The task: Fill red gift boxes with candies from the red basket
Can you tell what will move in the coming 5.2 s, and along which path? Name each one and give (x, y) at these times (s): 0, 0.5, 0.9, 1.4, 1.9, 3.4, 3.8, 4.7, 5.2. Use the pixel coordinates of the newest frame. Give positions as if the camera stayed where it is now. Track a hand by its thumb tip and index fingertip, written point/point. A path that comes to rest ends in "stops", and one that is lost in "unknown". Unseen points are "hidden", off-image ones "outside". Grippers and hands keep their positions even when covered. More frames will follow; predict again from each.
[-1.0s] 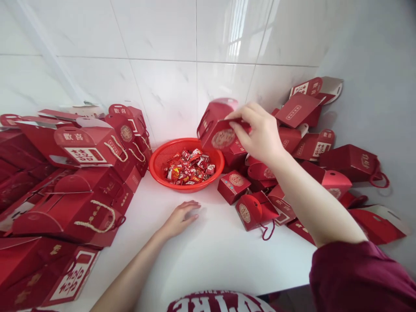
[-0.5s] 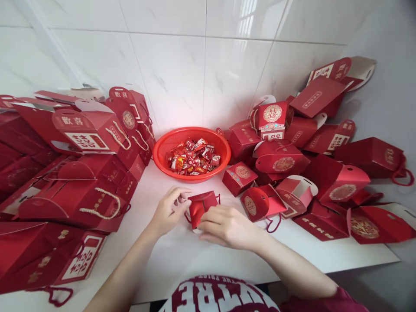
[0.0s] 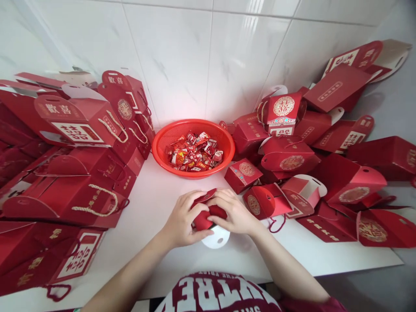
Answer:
small red gift box: (209, 218) (206, 212) (206, 214) (203, 213) (201, 211) (204, 206) (205, 208) (204, 201) (203, 204)
left hand: (212, 234)/(210, 209) (206, 231)/(206, 189) (199, 231)/(204, 195) (191, 227)/(195, 191) (183, 207)/(185, 195) (202, 226)/(195, 184) (204, 227)/(200, 188) (208, 220)/(197, 185) (201, 222)/(193, 186)
right hand: (209, 218)/(208, 207) (210, 223)/(204, 196) (205, 226)/(198, 201) (211, 230)/(205, 197) (223, 209)/(214, 210) (208, 230)/(212, 182) (208, 231)/(208, 190) (206, 220)/(216, 178) (206, 225)/(215, 181)

